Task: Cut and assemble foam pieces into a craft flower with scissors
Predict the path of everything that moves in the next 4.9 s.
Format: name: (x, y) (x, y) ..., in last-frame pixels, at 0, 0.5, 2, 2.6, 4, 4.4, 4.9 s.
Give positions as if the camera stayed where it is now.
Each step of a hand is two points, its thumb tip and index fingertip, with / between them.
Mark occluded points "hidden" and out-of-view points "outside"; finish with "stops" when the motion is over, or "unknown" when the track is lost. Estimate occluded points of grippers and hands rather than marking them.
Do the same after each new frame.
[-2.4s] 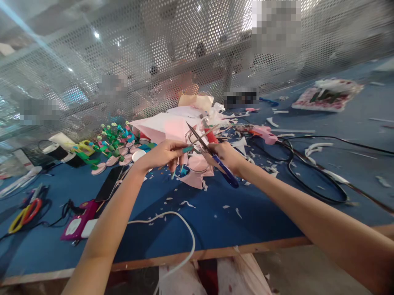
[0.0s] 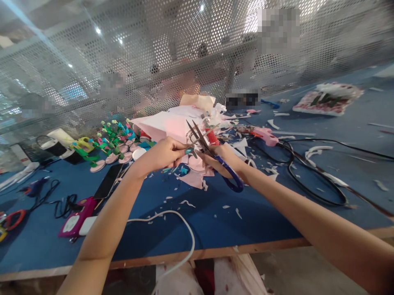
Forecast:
thin teal foam flower stem: (189, 151) (189, 148) (191, 148) (190, 146) (188, 145) (186, 143) (186, 143)
left hand: (189, 153)/(191, 162) (185, 151)/(190, 158) (187, 152)/(197, 155) (187, 149)/(191, 158) (186, 148)/(191, 155) stops
right hand: (197, 155)/(209, 162) (200, 157)/(205, 161) (202, 152)/(214, 159) (200, 153)/(208, 159) (208, 167)/(210, 162) (205, 167)/(209, 161) (203, 165)/(209, 160)

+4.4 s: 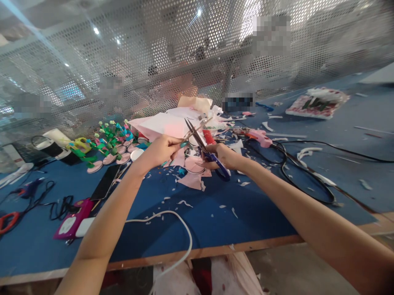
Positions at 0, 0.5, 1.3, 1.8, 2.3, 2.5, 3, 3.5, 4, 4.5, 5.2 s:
thin teal foam flower stem: (183, 144) (184, 144) (186, 149) (186, 149) (186, 150) (181, 143) (181, 143) (180, 143) (181, 144) (182, 146) (188, 151)
left hand: (182, 147)/(187, 152) (182, 148)/(187, 153) (182, 151)/(190, 151) (183, 153)/(191, 152) (183, 152)/(191, 153) (177, 148)/(185, 149) (178, 147)/(184, 148) (177, 148)/(184, 148) (178, 149)/(186, 148) (180, 149)/(188, 147) (183, 154)/(196, 151)

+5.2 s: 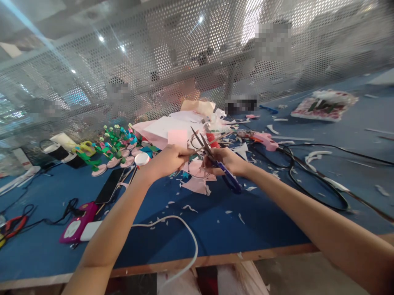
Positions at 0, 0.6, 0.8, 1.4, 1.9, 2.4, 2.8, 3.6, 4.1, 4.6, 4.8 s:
thin teal foam flower stem: (192, 155) (183, 148) (185, 153) (187, 151) (187, 150) (187, 153) (187, 151) (190, 153) (191, 154) (189, 150) (190, 151)
left hand: (187, 157)/(200, 155) (180, 153)/(184, 159) (182, 157)/(186, 163) (185, 155)/(190, 157) (185, 155)/(191, 157) (185, 158)/(192, 157) (184, 154)/(191, 156) (188, 156)/(196, 155) (189, 157)/(196, 156) (187, 154)/(194, 152) (188, 153)/(194, 157)
right hand: (205, 175)/(209, 166) (200, 169)/(207, 166) (199, 169)/(206, 165) (203, 162)/(211, 165) (201, 163)/(213, 166) (201, 164)/(212, 165) (202, 161)/(210, 164) (202, 162)/(211, 164) (206, 160)/(212, 165) stops

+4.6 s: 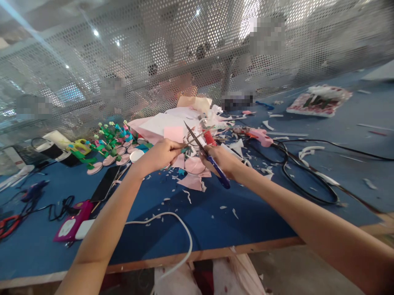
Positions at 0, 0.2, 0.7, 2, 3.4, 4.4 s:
left hand: (182, 151)/(189, 150) (183, 150)/(189, 154) (176, 146)/(181, 150) (182, 151)/(187, 159) (181, 150)/(190, 150) (179, 153)/(189, 151)

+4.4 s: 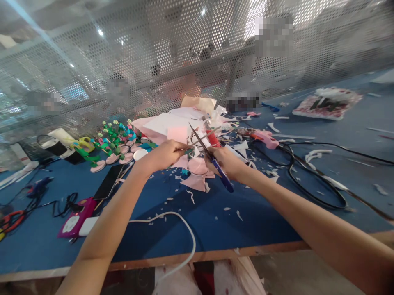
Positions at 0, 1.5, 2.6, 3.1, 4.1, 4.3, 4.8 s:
blue-handled scissors: (212, 158) (213, 160) (211, 155) (229, 164) (220, 161) (214, 157) (218, 160)
thin teal foam flower stem: (188, 150) (191, 152) (187, 146) (194, 159) (193, 153) stops
left hand: (183, 152)/(193, 151) (187, 155)/(197, 156) (184, 151)/(190, 154) (192, 161)/(199, 168) (191, 155)/(197, 160) (186, 152)/(192, 157) (189, 155)/(195, 158)

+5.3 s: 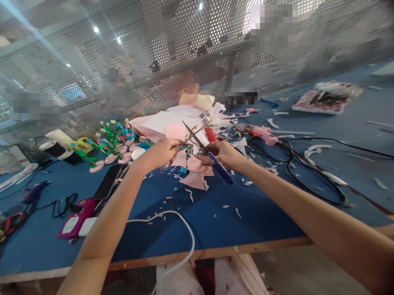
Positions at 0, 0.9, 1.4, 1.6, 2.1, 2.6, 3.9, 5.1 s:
left hand: (178, 148)/(184, 155) (180, 150)/(187, 153) (179, 148)/(184, 152) (181, 149)/(188, 150) (179, 148)/(186, 151) (183, 151)/(189, 153) (181, 149)/(187, 154) (181, 148)/(190, 148)

